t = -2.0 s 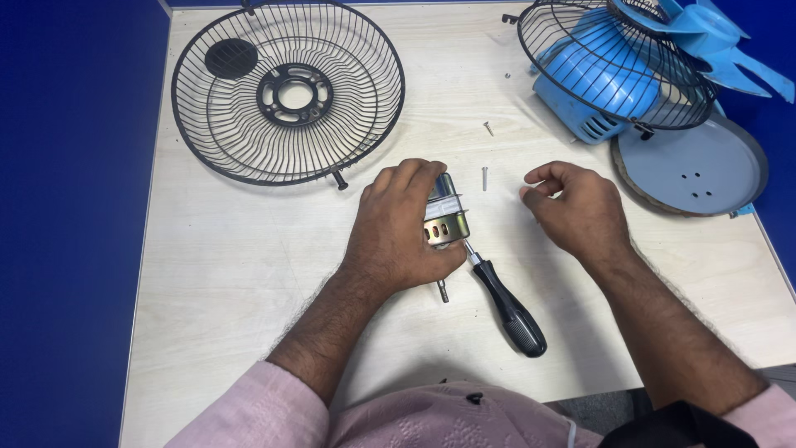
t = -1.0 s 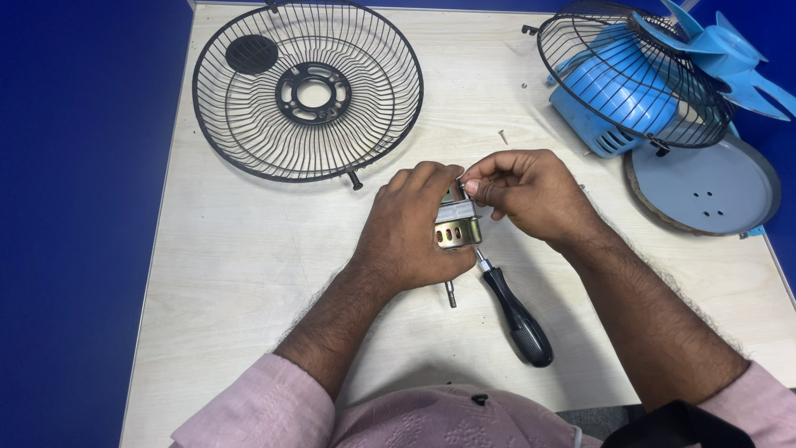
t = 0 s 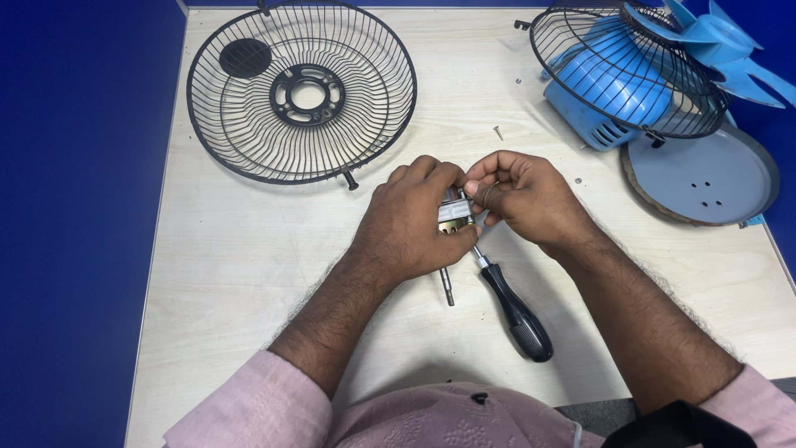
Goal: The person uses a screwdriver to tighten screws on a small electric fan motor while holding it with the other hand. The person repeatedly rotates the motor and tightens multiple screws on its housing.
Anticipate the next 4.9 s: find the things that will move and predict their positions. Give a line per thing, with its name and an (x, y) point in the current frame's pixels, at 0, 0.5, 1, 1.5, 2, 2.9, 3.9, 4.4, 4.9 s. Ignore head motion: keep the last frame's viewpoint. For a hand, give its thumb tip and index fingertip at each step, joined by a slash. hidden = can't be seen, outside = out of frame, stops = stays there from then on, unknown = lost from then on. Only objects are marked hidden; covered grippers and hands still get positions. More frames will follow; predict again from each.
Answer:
black-handled screwdriver: (500, 287) (500, 287) (499, 283) (528, 311) (536, 336) (535, 340) (528, 338) (529, 343) (527, 347)
small metal nut: (464, 188) hidden hidden hidden hidden hidden (558, 150) stops
left hand: (470, 237)/(457, 184) (470, 234)/(458, 188) (466, 230)/(459, 187) (465, 228)/(459, 188) (457, 225)/(455, 191) (458, 224)/(455, 195) (460, 230)/(457, 197) (462, 227)/(456, 198) (461, 228)/(456, 203)
right hand: (472, 187)/(469, 187) (489, 236)/(483, 233) (487, 308)/(514, 283) (516, 328)/(528, 331) (523, 355)/(536, 350) (522, 358)/(533, 346) (516, 357)/(529, 348) (518, 365)/(529, 355) (534, 358)/(515, 361)

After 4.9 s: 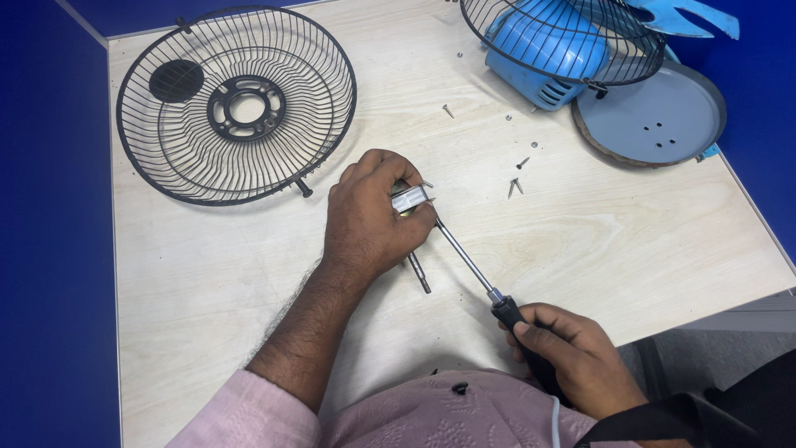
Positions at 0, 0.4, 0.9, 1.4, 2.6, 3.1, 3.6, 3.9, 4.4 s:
black-handled screwdriver: (511, 317) (505, 312) (519, 303) (505, 300) (502, 291) (498, 293) (498, 290) (503, 292) (520, 281)
left hand: (425, 212)/(415, 189) (427, 214)/(415, 190) (428, 207)/(417, 181) (443, 175)/(425, 150) (442, 97)/(441, 98) (391, 150)/(394, 151) (384, 151)/(389, 152) (386, 152)/(389, 157) (385, 158)/(389, 164)
right hand: (522, 326)/(506, 333) (514, 318)/(498, 326) (512, 313)/(519, 310) (499, 306)/(501, 318) (501, 302)/(501, 313) (498, 305)/(492, 311) (492, 298)/(495, 304) (501, 300)/(501, 292) (513, 292)/(519, 287)

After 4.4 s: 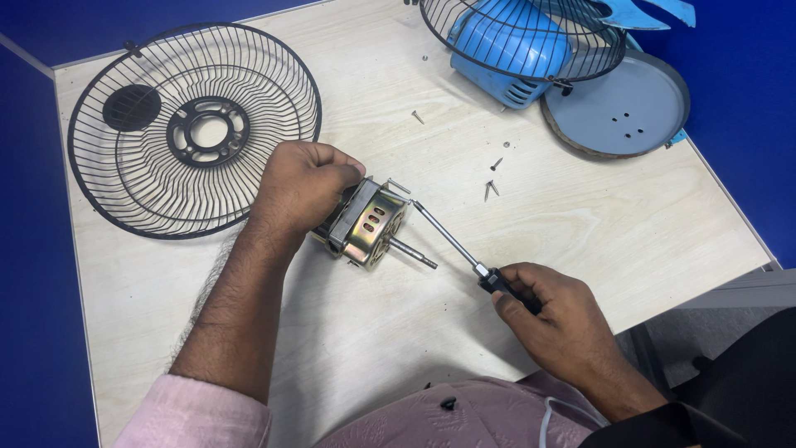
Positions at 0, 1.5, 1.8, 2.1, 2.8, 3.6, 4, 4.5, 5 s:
small metal fan motor: (361, 219) (337, 227) stops
black-handled screwdriver: (498, 285) (487, 238) (479, 236) (479, 247) (473, 247) (478, 254) (494, 281) (500, 287) (502, 283)
long silver bolt: hidden (391, 138) (373, 133) (363, 142) (342, 130) (359, 134) (392, 190) (394, 205) (395, 201)
left hand: (353, 173)/(358, 178) (332, 138)/(344, 140) (350, 125)/(384, 150) (347, 129)/(356, 137) (350, 131)/(358, 138) (356, 134)/(369, 153) (294, 173)/(316, 139) (291, 153)/(304, 143) (293, 173)/(305, 158)
right hand: (492, 296)/(498, 290) (496, 250)/(483, 248) (488, 249)/(477, 246) (482, 263)/(477, 261) (462, 266)/(478, 236) (492, 249)/(470, 267) (496, 276)/(492, 300) (499, 285)/(499, 305) (502, 281)/(502, 300)

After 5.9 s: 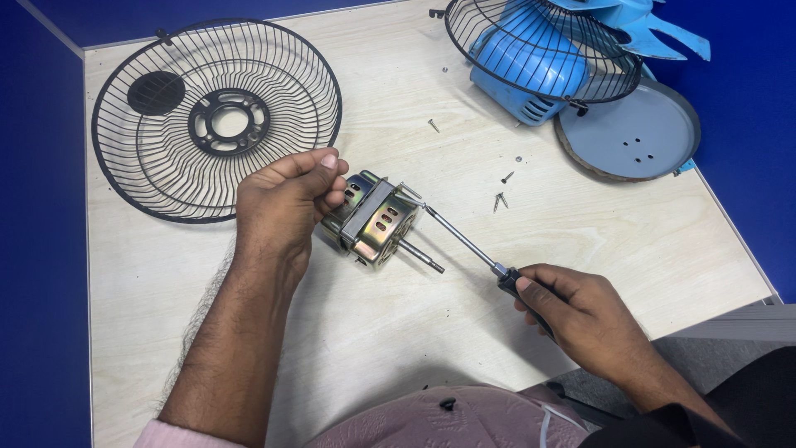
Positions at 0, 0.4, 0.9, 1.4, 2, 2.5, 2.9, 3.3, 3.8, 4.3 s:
black-handled screwdriver: (515, 285) (515, 281) (514, 278) (512, 273) (509, 261) (505, 249) (505, 260) (508, 264) (512, 263) (508, 278)
long silver bolt: (410, 199) (411, 197) (411, 195) (413, 199) (413, 188) (412, 177) (403, 164) (386, 164) (386, 170) (387, 175)
left hand: (329, 163)/(334, 156) (329, 163)/(330, 156) (330, 165)/(333, 158) (331, 163)/(335, 161) (351, 176)/(369, 171) (399, 173)/(438, 193) (388, 158)/(407, 165) (380, 151)/(398, 164) (392, 160)/(400, 180) (399, 168)/(402, 191)
right hand: (516, 283)/(514, 299) (518, 279)/(514, 295) (518, 276)/(510, 288) (515, 270)/(508, 281) (519, 256)/(507, 268) (521, 250)/(499, 257) (516, 258)/(498, 270) (514, 262)/(501, 275) (511, 274)/(514, 263) (512, 266)/(508, 310)

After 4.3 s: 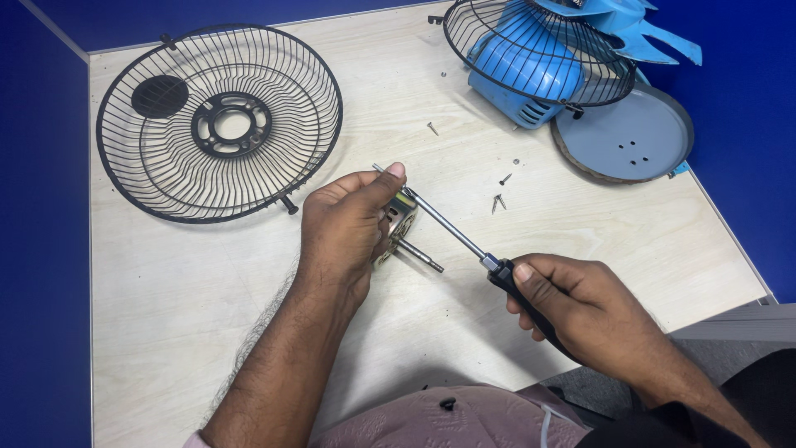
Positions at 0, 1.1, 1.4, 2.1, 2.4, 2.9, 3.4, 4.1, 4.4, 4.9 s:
black-handled screwdriver: (507, 279) (510, 284) (513, 286) (513, 292) (511, 290) (510, 288) (506, 280) (504, 272) (506, 267) (515, 254)
long silver bolt: (388, 177) (399, 187) (403, 191) (408, 203) (409, 203) (407, 203) (404, 200) (403, 196) stops
left hand: (400, 170)/(403, 193) (419, 191)/(423, 208) (426, 203)/(416, 221) (436, 227)/(426, 244) (436, 228)/(427, 243) (436, 230)/(429, 244) (424, 239)/(431, 245) (308, 163)/(314, 153) (349, 142)/(344, 150) (351, 158)/(357, 158)
right hand: (512, 267)/(508, 310) (513, 275)/(511, 306) (515, 275)/(512, 303) (517, 282)/(516, 314) (516, 282)/(514, 314) (515, 279)/(518, 311) (508, 270)/(513, 310) (500, 269)/(505, 290) (496, 275)/(505, 265) (504, 272)/(518, 247)

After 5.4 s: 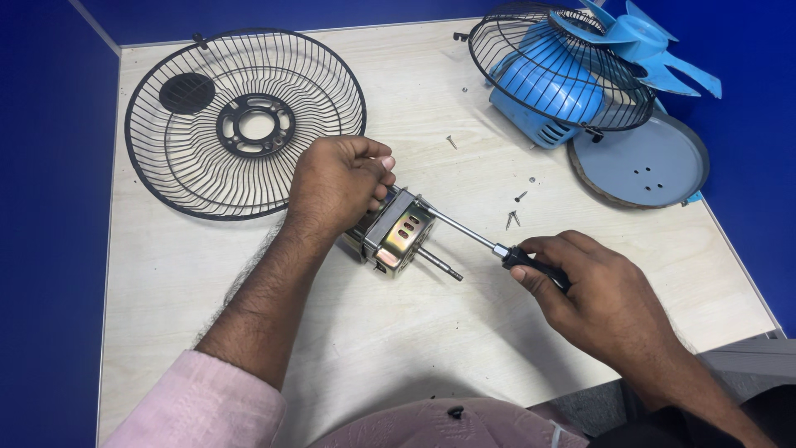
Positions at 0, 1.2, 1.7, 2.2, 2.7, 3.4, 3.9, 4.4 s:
black-handled screwdriver: (520, 260) (512, 271) (510, 271) (508, 268) (513, 260) (504, 264) (502, 263) (511, 254)
left hand: (388, 162)/(388, 162) (399, 168)/(389, 148) (400, 174)/(389, 166) (401, 174)/(385, 169) (388, 173)/(384, 163) (381, 183)/(386, 172) (382, 185)/(382, 180) (432, 208)/(380, 173)
right hand: (509, 277)/(523, 257) (503, 288)/(514, 270) (501, 290)/(512, 273) (508, 287)/(512, 267) (513, 280)/(514, 260) (499, 281)/(504, 267) (502, 251)/(496, 257) (506, 269)/(508, 256)

